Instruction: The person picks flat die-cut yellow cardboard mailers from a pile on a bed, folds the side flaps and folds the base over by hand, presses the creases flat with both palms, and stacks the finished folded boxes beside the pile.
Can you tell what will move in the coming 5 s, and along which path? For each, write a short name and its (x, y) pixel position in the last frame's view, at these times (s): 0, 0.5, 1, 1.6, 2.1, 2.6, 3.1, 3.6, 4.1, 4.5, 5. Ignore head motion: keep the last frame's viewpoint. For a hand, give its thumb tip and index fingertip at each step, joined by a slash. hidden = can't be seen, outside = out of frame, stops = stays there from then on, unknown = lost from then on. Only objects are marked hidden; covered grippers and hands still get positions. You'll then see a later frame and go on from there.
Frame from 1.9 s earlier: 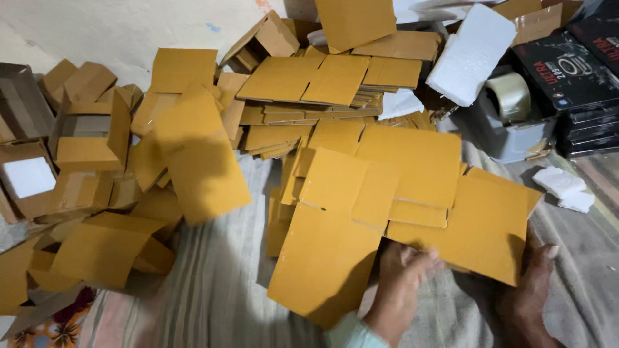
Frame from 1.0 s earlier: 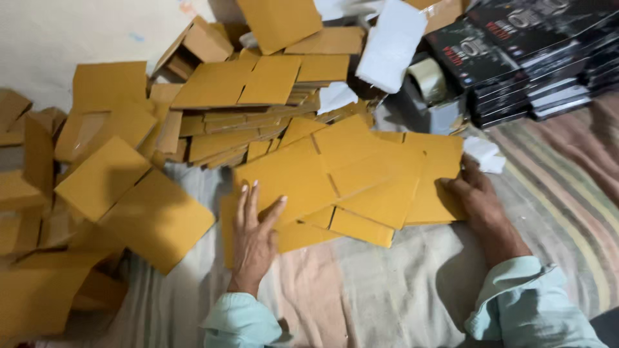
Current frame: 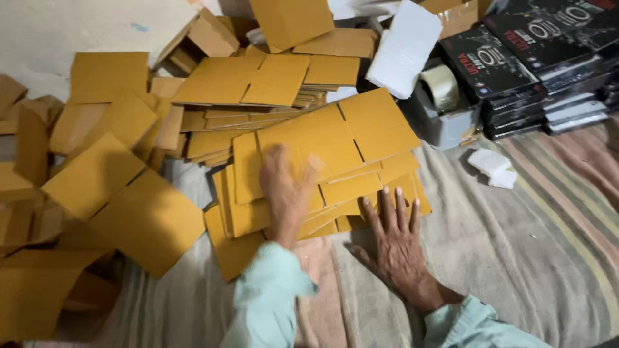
stack of flat yellow cardboard mailers: (329, 198) (328, 200) (328, 200) (327, 198) (333, 198) (346, 211) (339, 200) (340, 187) stops
flat yellow cardboard mailer: (242, 80) (241, 86) (331, 143) (316, 141) (331, 149) (338, 165) (326, 139) stops
flat yellow cardboard mailer: (126, 204) (126, 204) (126, 204) (126, 204) (126, 204) (126, 204) (126, 204) (110, 202) (153, 187) (274, 150) (224, 198)
left hand: (320, 158)/(286, 138) (251, 95)/(256, 106) (326, 183)/(323, 195) (244, 153)/(257, 158) (250, 163)/(243, 154) (258, 197)/(256, 182) (227, 207)/(232, 196) (140, 223)/(126, 252) (196, 219)/(199, 218) (334, 152)/(359, 173) (108, 165)/(133, 164)
right hand: (354, 243)/(373, 192) (354, 224)/(378, 186) (462, 178)/(474, 166) (392, 144)/(391, 132) (412, 146)/(398, 146) (434, 132)/(434, 114) (325, 238)/(329, 192) (325, 232)/(331, 184) (346, 233)/(349, 194) (355, 231)/(359, 198) (341, 251)/(341, 241)

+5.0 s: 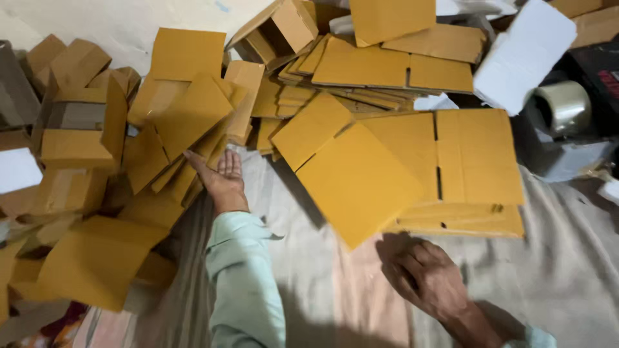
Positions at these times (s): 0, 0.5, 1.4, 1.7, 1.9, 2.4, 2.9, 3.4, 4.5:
flat yellow cardboard mailer: (346, 169) (346, 169) (346, 169) (346, 169) (346, 169) (346, 169) (346, 169) (328, 234) (397, 152)
flat yellow cardboard mailer: (181, 128) (177, 122) (430, 139) (434, 143) (438, 132) (441, 135) (515, 134) (510, 168) (425, 164)
flat yellow cardboard mailer: (193, 155) (208, 131) (313, 134) (317, 139) (364, 170) stops
yellow cardboard mailer box: (192, 177) (192, 177) (192, 177) (192, 177) (192, 177) (181, 128) (430, 122) (438, 142) (449, 124)
left hand: (178, 145)/(197, 144) (188, 132)/(200, 142) (385, 133)/(410, 147) (345, 158)/(348, 178) (256, 158)/(230, 140) (181, 151)/(168, 137) (386, 148)/(398, 109) (308, 217)/(267, 212) (390, 150)/(374, 126)
right hand: (397, 271)/(399, 259) (406, 272)/(406, 261) (390, 253)/(395, 244) (398, 245)/(395, 215) (394, 205)/(395, 168) (399, 209)/(409, 176) (425, 209)/(457, 174) (410, 202)/(422, 149) (443, 160)/(476, 118)

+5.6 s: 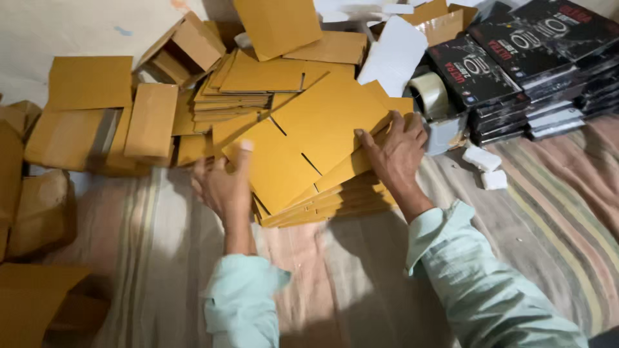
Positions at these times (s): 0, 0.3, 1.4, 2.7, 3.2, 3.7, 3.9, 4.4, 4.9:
flat yellow cardboard mailer: (353, 164) (349, 180) (368, 195) stops
yellow cardboard mailer box: (305, 140) (314, 142) (290, 122) (353, 236) (330, 127) (333, 133) (329, 112) (337, 211) (354, 228)
left hand: (251, 140)/(226, 147) (253, 144)/(235, 146) (217, 153)/(206, 138) (289, 253)/(271, 232) (322, 167)/(276, 117) (324, 179)/(262, 135) (308, 133)/(251, 108) (314, 289)/(289, 227) (292, 262)/(294, 254)
right hand: (358, 129)/(396, 104) (359, 153)/(401, 113) (343, 222)/(357, 163) (432, 228)/(447, 199) (360, 176)/(376, 114) (394, 141)/(406, 125) (388, 128)/(402, 99) (417, 230)/(400, 196) (443, 203)/(470, 174)

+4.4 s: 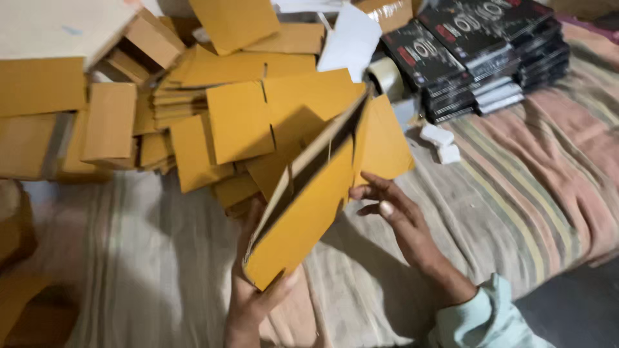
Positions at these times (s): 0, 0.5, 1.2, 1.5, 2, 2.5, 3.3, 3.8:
yellow cardboard mailer box: (305, 193) (328, 212) (326, 227) (331, 228) (335, 234) (336, 247) (341, 246) (335, 239)
left hand: (289, 271)/(262, 216) (270, 253)/(272, 245) (263, 263)/(250, 249) (268, 291)/(267, 236) (268, 262)/(286, 229) (285, 231)/(290, 218) (267, 273)/(286, 220) (293, 238)/(292, 218)
right hand: (384, 207)/(367, 178) (409, 182)/(431, 152) (429, 205)/(403, 183) (393, 204)/(389, 171) (373, 213)/(368, 188) (401, 204)/(366, 201) (416, 194)/(374, 196) (351, 220)/(371, 180)

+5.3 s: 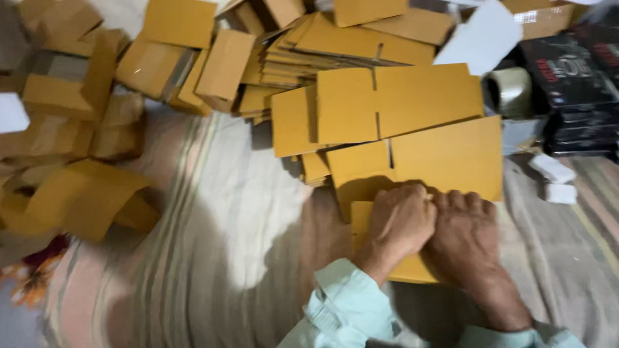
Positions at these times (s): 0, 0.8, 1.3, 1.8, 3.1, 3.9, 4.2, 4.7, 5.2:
yellow cardboard mailer box: (411, 242) (401, 250) (404, 250) (402, 250) (386, 233) (385, 226) (383, 227) (383, 246) (387, 241)
left hand: (427, 202)/(421, 206) (387, 211)/(375, 210) (386, 221)/(381, 211) (393, 219)/(384, 207) (360, 290)/(323, 228) (375, 258)/(343, 217) (327, 229)/(316, 205) (341, 233)/(342, 209) (345, 234)/(343, 212)
right hand: (423, 230)/(437, 201) (416, 233)/(422, 218) (403, 222)/(420, 201) (401, 223)/(412, 193) (438, 286)/(451, 246) (430, 221)/(432, 187) (428, 200)/(429, 174) (432, 210)/(431, 202) (406, 243)/(403, 202)

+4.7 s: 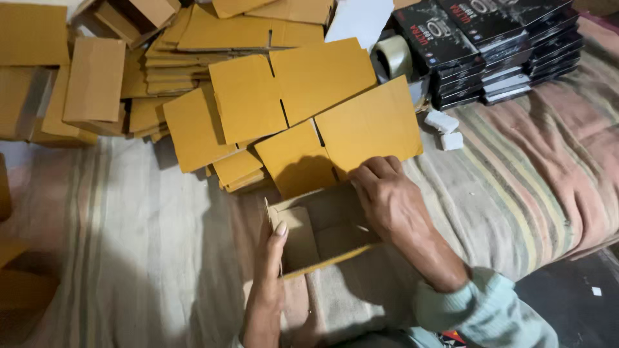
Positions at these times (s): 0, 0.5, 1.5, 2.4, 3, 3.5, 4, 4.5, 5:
yellow cardboard mailer box: (324, 230) (327, 224) (328, 223) (332, 223) (327, 228) (329, 219) (322, 236) (325, 239) (339, 234)
left hand: (280, 231)/(278, 206) (285, 230)/(279, 208) (300, 245)/(263, 209) (230, 256)/(237, 210) (237, 246)/(254, 205) (329, 216)/(311, 193) (299, 217)/(286, 219) (310, 212)/(301, 216) (333, 207)/(323, 209)
right hand: (357, 184)/(354, 177) (343, 221)/(331, 183) (372, 212)/(391, 185) (252, 266)/(255, 219) (285, 244)/(302, 197) (338, 210)/(343, 179) (337, 204)/(348, 185) (331, 208)/(339, 208) (337, 200)/(344, 190)

